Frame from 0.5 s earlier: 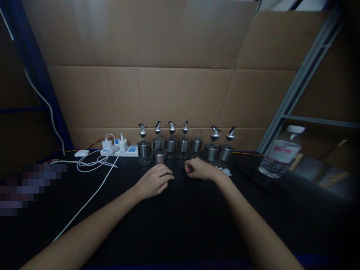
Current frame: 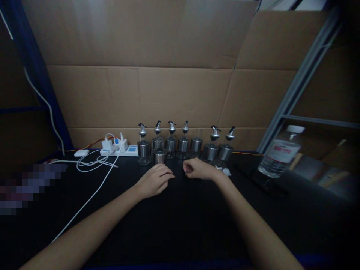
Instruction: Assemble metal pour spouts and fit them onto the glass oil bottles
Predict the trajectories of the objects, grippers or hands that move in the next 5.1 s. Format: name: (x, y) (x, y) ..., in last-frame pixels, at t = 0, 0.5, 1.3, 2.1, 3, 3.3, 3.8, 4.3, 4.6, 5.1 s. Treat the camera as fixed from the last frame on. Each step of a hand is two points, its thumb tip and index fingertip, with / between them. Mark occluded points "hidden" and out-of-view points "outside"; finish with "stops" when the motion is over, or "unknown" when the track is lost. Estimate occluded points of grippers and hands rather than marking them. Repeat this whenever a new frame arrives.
metal spout cap: hidden hidden (202, 164) (164, 171) (162, 172) (164, 172) (172, 170) (166, 166) (167, 167) (170, 178)
left hand: (168, 181)/(176, 178) (168, 181)/(176, 178) (169, 178)/(176, 173) (167, 172)/(168, 169) (167, 173)/(168, 170) (167, 173)/(168, 170) (168, 178)/(172, 175) (166, 174)/(167, 171) (165, 174)/(167, 170) (169, 179)/(173, 177)
right hand: (190, 175)/(187, 173) (188, 168)/(187, 167) (200, 159)/(201, 158) (173, 167)/(171, 164) (166, 176)/(169, 172) (166, 178)/(169, 168) (163, 182)/(162, 169) (162, 176)/(165, 170) (162, 175)/(165, 171) (186, 153)/(185, 158)

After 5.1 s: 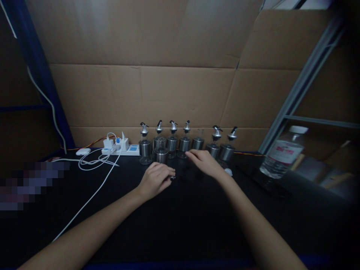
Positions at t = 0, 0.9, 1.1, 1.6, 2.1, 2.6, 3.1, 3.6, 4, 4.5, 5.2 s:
metal spout cap: (172, 177) (170, 176) (170, 175) (168, 170) (164, 168) (161, 166) (161, 165) (164, 166) (164, 167) (164, 170) (163, 170)
black spout nozzle: hidden (186, 170) (185, 170) (174, 160) (167, 162) (166, 161) (164, 161) (166, 162) (165, 163) (166, 164) (166, 167)
left hand: (171, 178)/(175, 176) (172, 179)/(175, 176) (173, 178)/(176, 174) (170, 170)/(171, 166) (167, 167)/(165, 163) (165, 166)/(165, 163) (163, 164)/(162, 158) (164, 164)/(164, 160) stops
right hand: (188, 153)/(186, 157) (190, 169)/(188, 169) (188, 170)/(188, 171) (177, 161)/(176, 162) (171, 164)/(170, 163) (171, 163)/(168, 164) (168, 165)/(165, 164) (168, 171)/(163, 159) (167, 172)/(162, 159) (167, 172)/(161, 159) (165, 175)/(164, 166)

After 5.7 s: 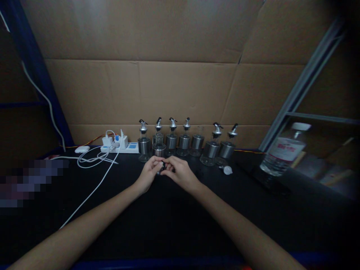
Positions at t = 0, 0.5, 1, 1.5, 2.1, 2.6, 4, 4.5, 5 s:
metal spout cap: (161, 167) (164, 167) (163, 168) (181, 150) (184, 150) (182, 155) (170, 162) (168, 162) (166, 163)
black spout nozzle: (164, 165) (166, 162) (177, 153) (188, 143) (190, 145) (188, 148) (179, 160) hidden hidden
black spout stopper: hidden hidden hidden (181, 177) (178, 178) (175, 178) (165, 162) stops
left hand: (163, 163)/(165, 161) (164, 162)/(163, 157) (164, 163)/(162, 155) (160, 159)/(163, 155) (177, 188)/(186, 178) (175, 184)/(178, 180) (166, 166)/(164, 161) stops
right hand: (162, 173)/(164, 167) (163, 176)/(163, 159) (162, 175)/(161, 160) (181, 153)/(185, 141) (186, 156)/(185, 141) (182, 161)/(183, 147) (173, 164)/(173, 162) (175, 164)/(170, 165) (176, 166)/(168, 166)

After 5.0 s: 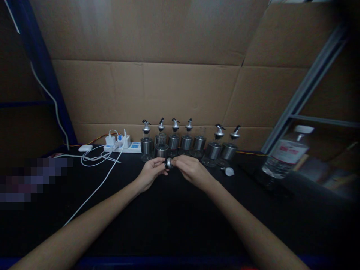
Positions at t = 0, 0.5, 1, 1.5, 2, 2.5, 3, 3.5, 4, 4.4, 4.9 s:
glass oil bottle with steel sleeve: (163, 151) (163, 151) (163, 151) (163, 151) (163, 151) (163, 151) (163, 151) (163, 151) (163, 151) (172, 165) (179, 174)
metal spout cap: (169, 163) (169, 165) (171, 167) (172, 166) (173, 162) (173, 166) (173, 170) (174, 169) (190, 148) (193, 148) (187, 147)
black spout nozzle: hidden hidden (182, 163) (182, 161) (182, 160) (184, 163) (183, 165) (191, 154) (199, 144) (203, 144) (196, 139)
black spout stopper: (165, 164) (165, 165) (164, 167) (166, 166) (168, 162) (168, 168) (169, 172) (170, 171) (186, 150) (188, 149) (183, 150)
left hand: (167, 164)/(169, 161) (170, 166)/(169, 163) (168, 169)/(169, 164) (169, 169)/(171, 164) (169, 167)/(167, 159) (171, 172)/(172, 170) (172, 174)/(171, 175) (171, 173)/(172, 172) (166, 162)/(153, 144) (174, 174)/(171, 161) (181, 186)/(180, 166)
right hand: (178, 166)/(171, 166) (175, 166)/(172, 168) (171, 167)/(173, 166) (173, 165)/(175, 165) (174, 163)/(175, 162) (175, 168)/(176, 166) (175, 170)/(176, 169) (174, 168)/(177, 168) (194, 143)/(193, 146) (201, 145)/(195, 145) (194, 141)/(188, 143)

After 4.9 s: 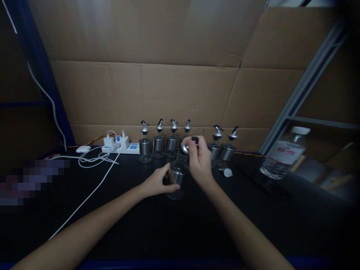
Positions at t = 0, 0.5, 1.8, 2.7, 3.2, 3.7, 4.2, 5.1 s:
glass oil bottle with steel sleeve: (177, 175) (177, 176) (174, 166) (173, 150) stops
glass oil bottle with steel sleeve: (201, 135) (201, 135) (201, 135) (201, 135) (199, 142) (199, 143) (198, 145) (158, 161)
metal spout cap: (185, 148) (181, 148) (178, 145) (175, 132) stops
black spout nozzle: (195, 140) (182, 139) (181, 138) (177, 124) stops
left hand: (180, 187)/(179, 167) (180, 188)/(178, 167) (175, 177)/(173, 161) (169, 177)/(174, 168) (170, 177)/(174, 171) (170, 177)/(174, 171) (171, 177)/(175, 172) (165, 165)/(158, 155)
right hand: (192, 142)/(187, 144) (178, 142)/(182, 149) (172, 157)/(188, 136) (175, 159)/(173, 147) (196, 141)/(196, 132) (194, 140)/(195, 136) (193, 136)/(197, 134) (166, 156)/(158, 144)

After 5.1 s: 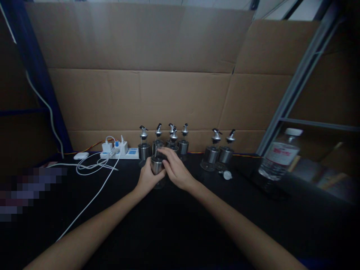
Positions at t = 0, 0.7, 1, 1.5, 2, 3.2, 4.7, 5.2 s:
glass oil bottle with steel sleeve: (172, 147) (182, 152) (188, 151) (197, 152) stops
glass oil bottle with steel sleeve: (157, 167) (157, 163) (157, 164) (159, 166) (163, 164) (163, 157) stops
metal spout cap: (174, 136) (183, 137) (190, 137) (201, 135) stops
metal spout cap: (227, 175) (227, 175) (227, 175) (227, 175) hidden (172, 180) (171, 182) (170, 182)
black spout nozzle: (175, 129) (185, 131) (192, 130) (203, 129) stops
left hand: (165, 169)/(158, 160) (163, 167)/(155, 157) (164, 167)/(156, 158) (166, 170)/(159, 160) (168, 174)/(157, 150) (174, 182)/(179, 170) (166, 180)/(174, 182) (166, 179)/(174, 181)
right hand: (166, 161)/(158, 149) (173, 163)/(172, 160) (179, 159)/(179, 158) (196, 154)/(195, 153) (208, 153)/(209, 155) (171, 173)/(170, 174) (176, 168)/(176, 166) (176, 173)/(176, 171)

